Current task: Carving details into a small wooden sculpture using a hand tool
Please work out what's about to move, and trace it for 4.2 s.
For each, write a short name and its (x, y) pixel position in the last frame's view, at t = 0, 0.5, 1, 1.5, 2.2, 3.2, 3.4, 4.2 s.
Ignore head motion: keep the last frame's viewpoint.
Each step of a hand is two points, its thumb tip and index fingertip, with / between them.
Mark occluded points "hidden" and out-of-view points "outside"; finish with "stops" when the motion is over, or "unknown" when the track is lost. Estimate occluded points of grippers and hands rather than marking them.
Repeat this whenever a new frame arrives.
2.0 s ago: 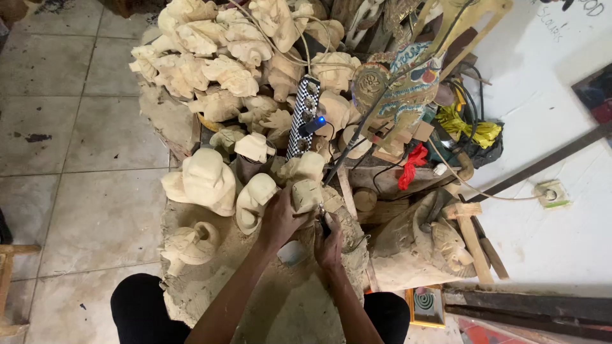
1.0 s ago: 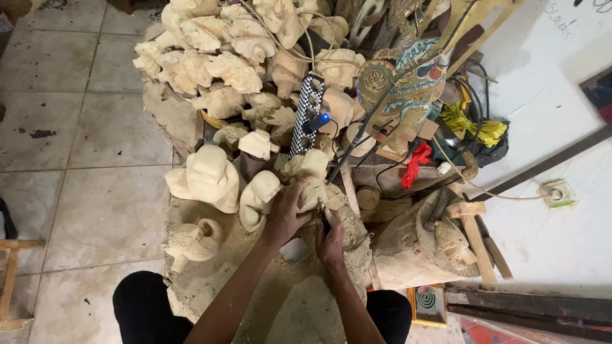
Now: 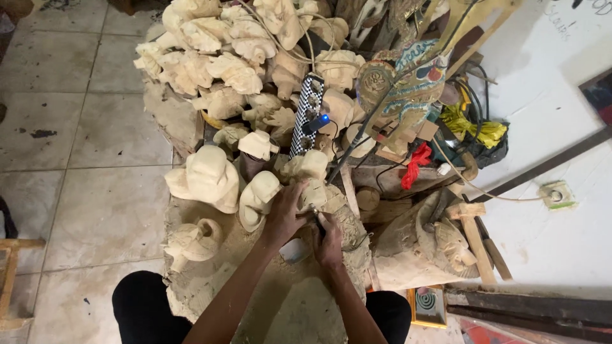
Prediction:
black-handled carving tool: (319, 224) (328, 220) (326, 220) (325, 222) (336, 186) (339, 208) (337, 211) (336, 213)
right hand: (313, 224)/(320, 212) (321, 221)/(329, 212) (320, 222)/(329, 213) (318, 223)/(327, 212) (333, 187)/(331, 173) (335, 212)/(330, 193) (332, 213)/(330, 201) (331, 214)/(329, 202)

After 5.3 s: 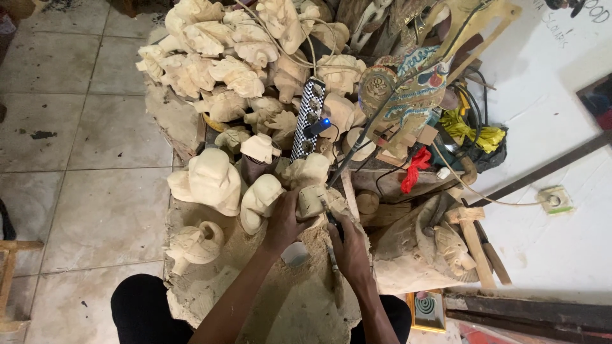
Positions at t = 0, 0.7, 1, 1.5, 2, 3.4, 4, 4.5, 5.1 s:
black-handled carving tool: (334, 221) (333, 224) (332, 223) (337, 220) (340, 220) (341, 209) stops
right hand: (327, 225)/(328, 214) (326, 227)/(326, 216) (328, 228)/(327, 218) (333, 224)/(332, 217) (337, 226)/(336, 212) (337, 211)/(334, 202) (338, 212)/(334, 205) (338, 214)/(335, 206) (341, 211)/(335, 201)

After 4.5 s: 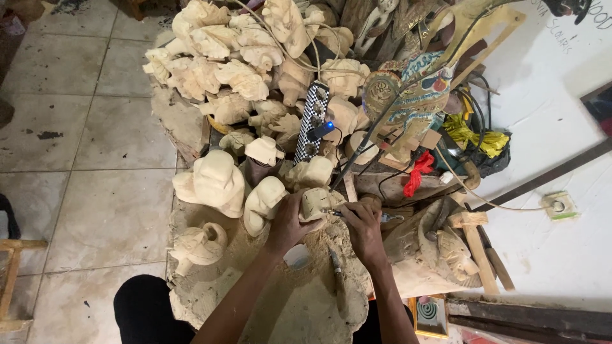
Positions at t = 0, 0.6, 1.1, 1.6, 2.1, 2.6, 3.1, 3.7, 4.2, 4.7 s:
small pale wooden sculpture: (315, 204) (314, 205) (315, 205) (315, 205) (315, 205) (315, 205) (315, 205) (314, 212) (314, 216) (310, 216)
black-handled carving tool: (344, 214) (345, 213) (345, 200) (342, 199) (342, 213) (340, 218) (343, 215) (337, 213) (340, 215) (348, 208)
left hand: (323, 223)/(308, 191) (323, 222)/(307, 192) (323, 221)/(307, 192) (323, 221)/(307, 193) (322, 223)/(308, 191) (322, 220)/(307, 192) (322, 222)/(307, 191) (308, 233)/(300, 193) (311, 236)/(302, 203) (313, 237)/(297, 199)
right hand: (341, 217)/(338, 209) (343, 214)/(338, 204) (341, 201)/(333, 192) (340, 199)/(330, 189) (338, 217)/(331, 208) (338, 219)/(330, 211) (341, 217)/(334, 209) (334, 215)/(331, 204) (338, 217)/(334, 206) (350, 209)/(345, 196)

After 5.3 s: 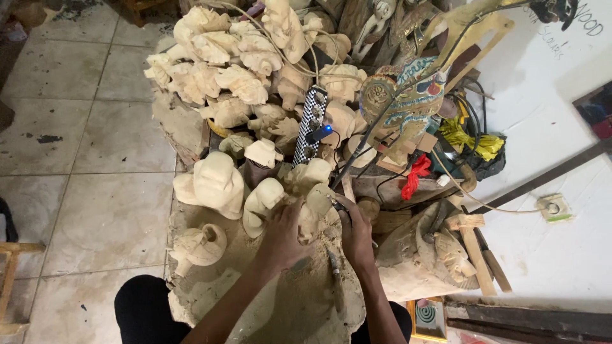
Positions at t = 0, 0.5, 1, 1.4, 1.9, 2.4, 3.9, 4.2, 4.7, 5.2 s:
black-handled carving tool: (343, 209) (340, 209) (340, 203) (339, 203) (335, 204) (329, 207) (334, 223) (330, 223) (330, 223) (334, 210)
left hand: (315, 242)/(303, 191) (325, 237)/(312, 186) (317, 221)/(309, 172) (317, 217)/(299, 170) (316, 216)/(300, 170) (320, 214)/(297, 169) (318, 213)/(295, 169) (318, 219)/(296, 172) stops
right hand: (340, 210)/(335, 199) (338, 209)/(333, 197) (340, 202)/(334, 188) (335, 203)/(332, 193) (328, 202)/(327, 196) (325, 205)/(326, 204) (326, 218)/(327, 214) (325, 217)/(325, 215) (326, 218)/(325, 217) (332, 207)/(332, 208)

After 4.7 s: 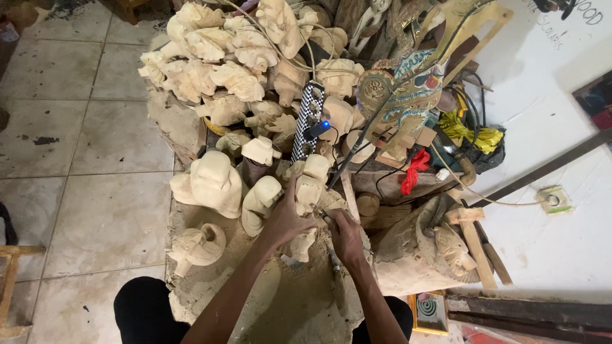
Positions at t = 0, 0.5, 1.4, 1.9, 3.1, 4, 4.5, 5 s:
black-handled carving tool: (330, 221) (334, 207) (330, 213) (327, 219) (328, 222) (336, 220) (335, 221) (331, 223)
left hand: (316, 221)/(295, 169) (318, 218)/(294, 168) (317, 218)/(297, 169) (316, 218)/(297, 169) (315, 219)/(297, 168) (319, 231)/(297, 167) (317, 222)/(305, 177) (317, 221)/(305, 176)
right hand: (325, 215)/(325, 214) (331, 204)/(332, 205) (326, 211)/(326, 212) (323, 215)/(322, 215) (324, 217)/(321, 216) (331, 218)/(330, 212) (331, 218)/(332, 213) (325, 218)/(328, 218)

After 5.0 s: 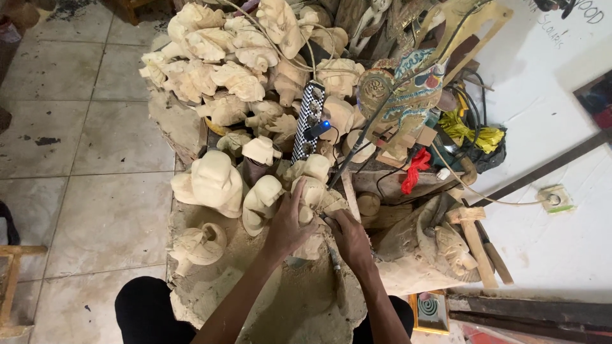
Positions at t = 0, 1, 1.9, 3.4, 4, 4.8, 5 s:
left hand: (317, 220)/(305, 176) (317, 220)/(305, 175) (318, 221)/(305, 174) (318, 229)/(308, 174) (318, 244)/(292, 192) (322, 248)/(298, 191) (320, 250)/(299, 193)

